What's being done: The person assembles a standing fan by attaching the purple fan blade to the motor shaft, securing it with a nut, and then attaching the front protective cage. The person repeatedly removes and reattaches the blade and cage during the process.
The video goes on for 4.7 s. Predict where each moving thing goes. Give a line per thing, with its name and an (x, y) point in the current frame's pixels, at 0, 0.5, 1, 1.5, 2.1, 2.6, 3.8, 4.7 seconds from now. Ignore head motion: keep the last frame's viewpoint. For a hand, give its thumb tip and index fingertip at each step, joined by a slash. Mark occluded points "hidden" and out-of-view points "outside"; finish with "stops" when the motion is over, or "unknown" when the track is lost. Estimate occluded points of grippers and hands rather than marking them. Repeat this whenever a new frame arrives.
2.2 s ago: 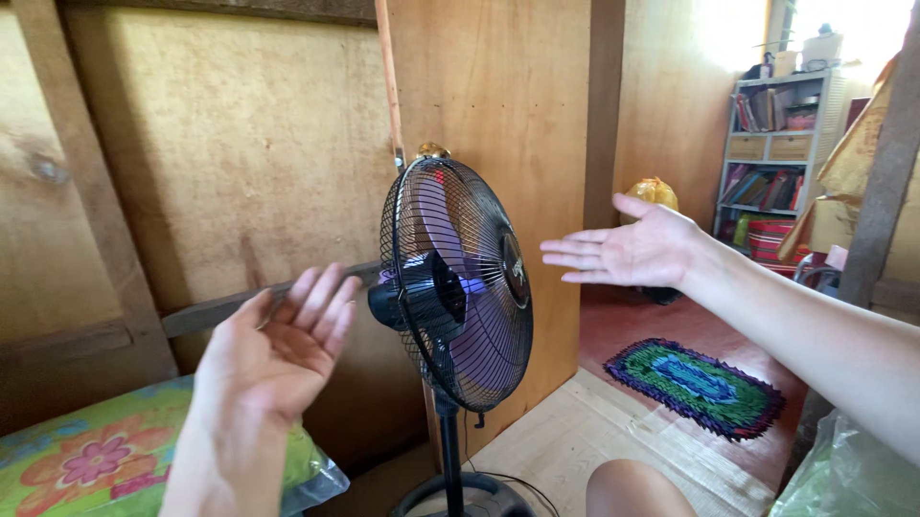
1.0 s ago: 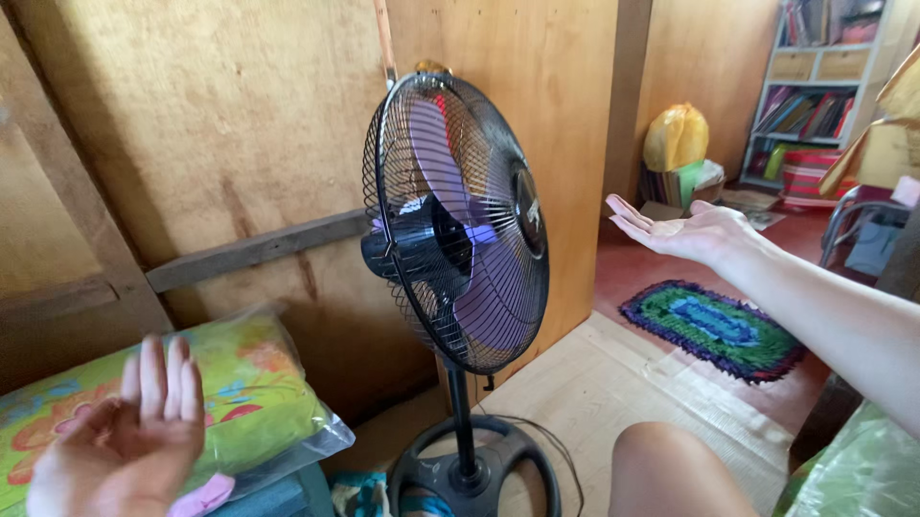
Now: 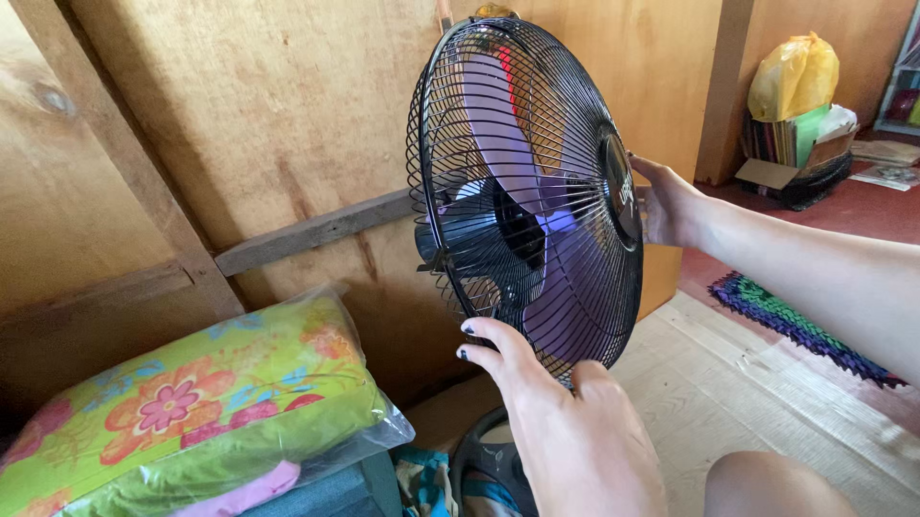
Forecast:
black wire front fan cage: (561, 204) (579, 199) (563, 211) (593, 190) (161, 90) (116, 401) (131, 417) (131, 417)
left hand: (551, 356)/(485, 310) (556, 355)/(505, 325) (512, 343)/(487, 333) (475, 318)/(470, 306) outside outside (178, 241)/(197, 254) (519, 183)/(504, 158)
right hand: (605, 180)/(592, 205) (549, 409)/(498, 353) (471, 429)/(461, 385) (661, 112)/(617, 147) outside (275, 271)/(268, 277) (258, 173)/(274, 211) (588, 176)/(590, 203)

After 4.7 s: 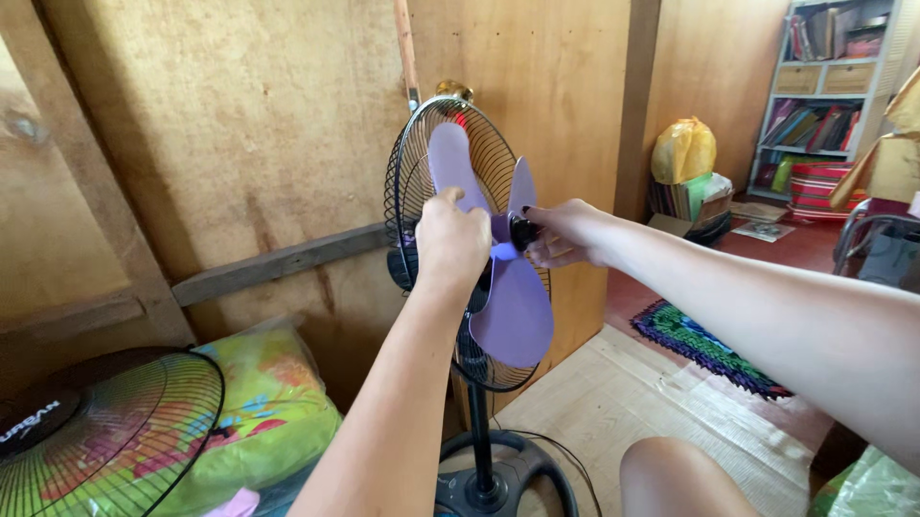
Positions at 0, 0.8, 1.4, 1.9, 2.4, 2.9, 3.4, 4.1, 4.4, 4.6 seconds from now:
purple three-blade fan propeller: (506, 237) (501, 236) (498, 237) (497, 239) (496, 243) (494, 243) (495, 243) (498, 241) (486, 249) (486, 249)
black round blade nut: (526, 230) (522, 229) (519, 230) (517, 232) (518, 231) (518, 231) (518, 232) (536, 218) (505, 213) (466, 203)
left hand: (473, 215)/(460, 196) (467, 218)/(454, 187) (460, 225)/(449, 187) (457, 234)/(448, 197) (451, 234)/(457, 216) (442, 239)/(450, 218) (441, 240)/(449, 219) (444, 238)/(450, 223) (494, 216)/(481, 216) (448, 210)/(452, 203)
right hand: (526, 214)/(528, 236) (519, 228)/(523, 236) (523, 227)/(524, 222) (527, 223)/(531, 226) (532, 234)/(531, 229) (527, 227)/(534, 253) (526, 233)/(529, 234) (550, 218)/(542, 231) (526, 230)/(510, 214) (492, 222)/(489, 205)

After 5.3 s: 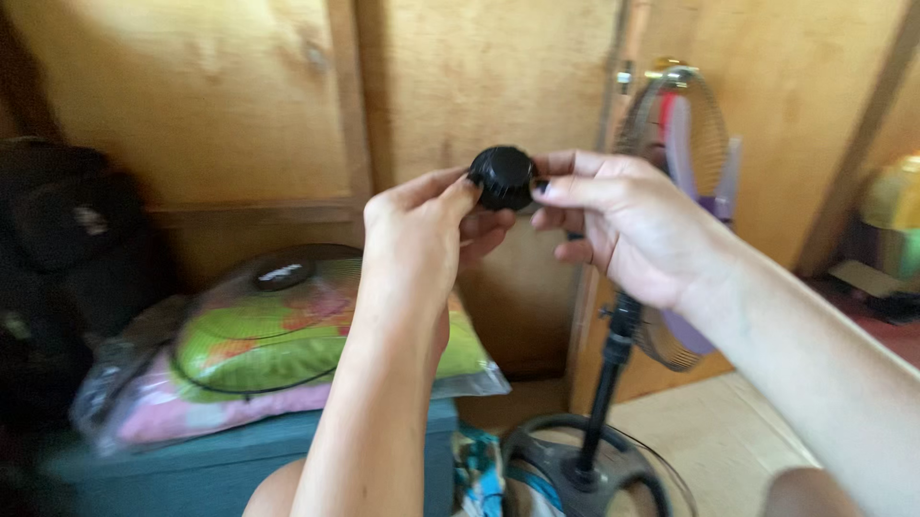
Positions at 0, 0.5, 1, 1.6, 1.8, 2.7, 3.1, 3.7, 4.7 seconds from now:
black round blade nut: (502, 178) (359, 209) (478, 217) (664, 243) (690, 245) (439, 256) (333, 276) (303, 276) hidden
left hand: (474, 176)/(488, 174) (304, 211)/(336, 198) (435, 189)/(452, 191) (628, 248)/(626, 235) (658, 224)/(685, 239) (434, 250)/(430, 245) (324, 270)/(333, 276) (294, 268)/(275, 278) (556, 204)/(539, 235)
right hand: (548, 184)/(524, 170) (412, 213)/(393, 197) (528, 221)/(505, 198) (708, 250)/(672, 236) (727, 248)/(702, 239) (475, 253)/(462, 243) (351, 277)/(338, 265) (311, 286)/(302, 266) (747, 212)/(736, 200)

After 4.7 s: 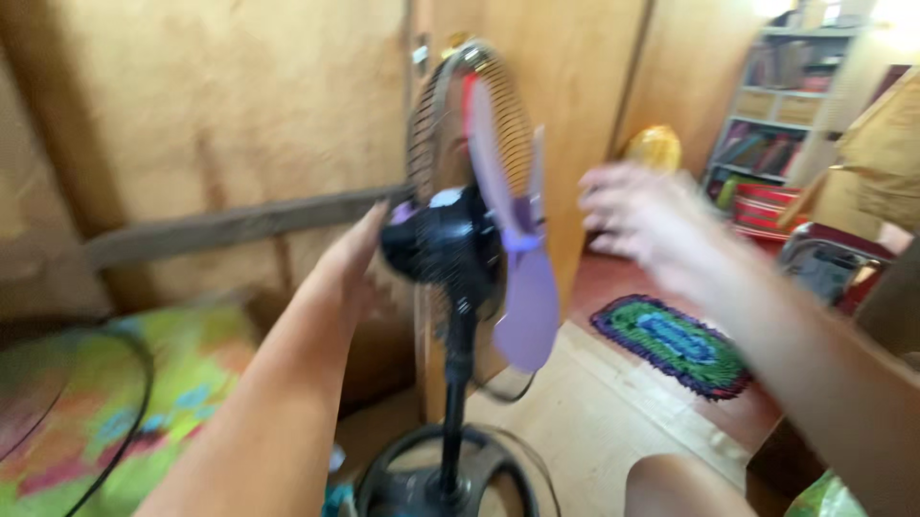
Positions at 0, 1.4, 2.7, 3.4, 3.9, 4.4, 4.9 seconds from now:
purple three-blade fan propeller: (523, 237) (557, 237) (596, 241) (722, 251) (684, 211) (654, 201) (642, 197)
left hand: (386, 202)/(374, 241) (425, 207)/(410, 242) (460, 206)/(439, 238) (441, 195)/(452, 201) (410, 222)/(407, 249) (350, 200)/(337, 213) (396, 180)/(403, 185)
right hand: (599, 195)/(584, 181) (550, 214)/(539, 228) (589, 220)/(580, 220) (727, 232)/(696, 245) (701, 178)/(668, 194) (668, 151)/(627, 169) (662, 156)/(623, 177)

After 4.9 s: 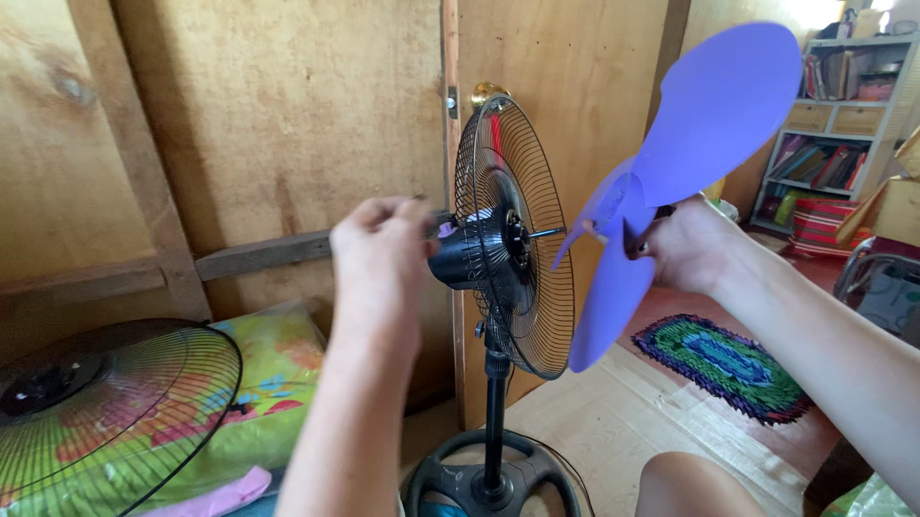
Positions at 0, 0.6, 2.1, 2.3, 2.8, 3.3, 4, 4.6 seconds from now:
purple three-blade fan propeller: (624, 205) (642, 160) (668, 175) (628, 197) (606, 225) (672, 186) (500, 123) outside
left hand: (423, 198)/(429, 202) (532, 222)/(543, 204) (493, 186)/(513, 191) (463, 208)/(482, 207) (447, 254)/(457, 243) (425, 181)/(482, 190) (232, 217)/(281, 210) outside
right hand: (646, 171)/(615, 190) (695, 167)/(663, 175) (795, 185)/(734, 195) (813, 188)/(731, 211) (754, 236)/(723, 230) (852, 179)/(821, 165) (781, 33)/(690, 48) (201, 309)/(197, 299)

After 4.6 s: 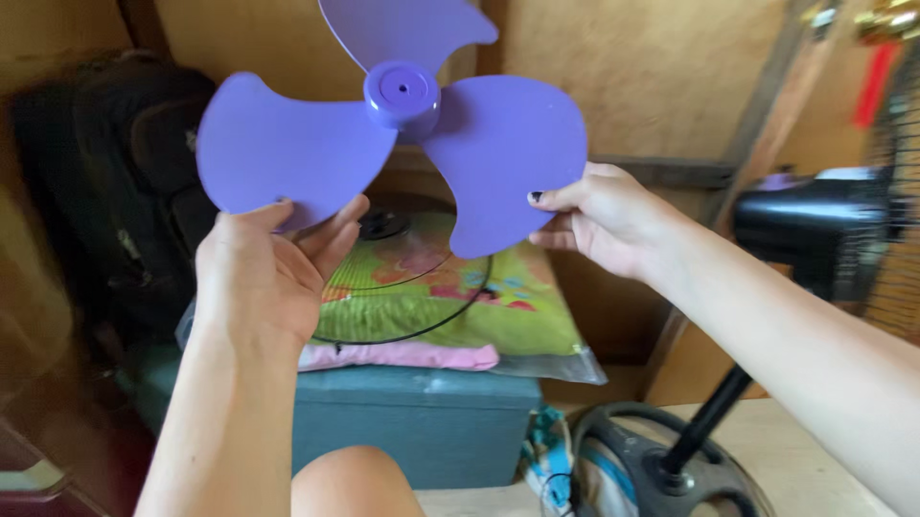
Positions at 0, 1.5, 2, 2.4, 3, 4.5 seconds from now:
purple three-blade fan propeller: (401, 98) (380, 192) stops
left hand: (286, 197)/(302, 184) (406, 232)/(407, 235) (724, 197)/(716, 196) outside outside (322, 273)/(336, 282)
right hand: (538, 195)/(531, 185) (563, 207)/(567, 189) outside outside outside (686, 229)/(656, 227)

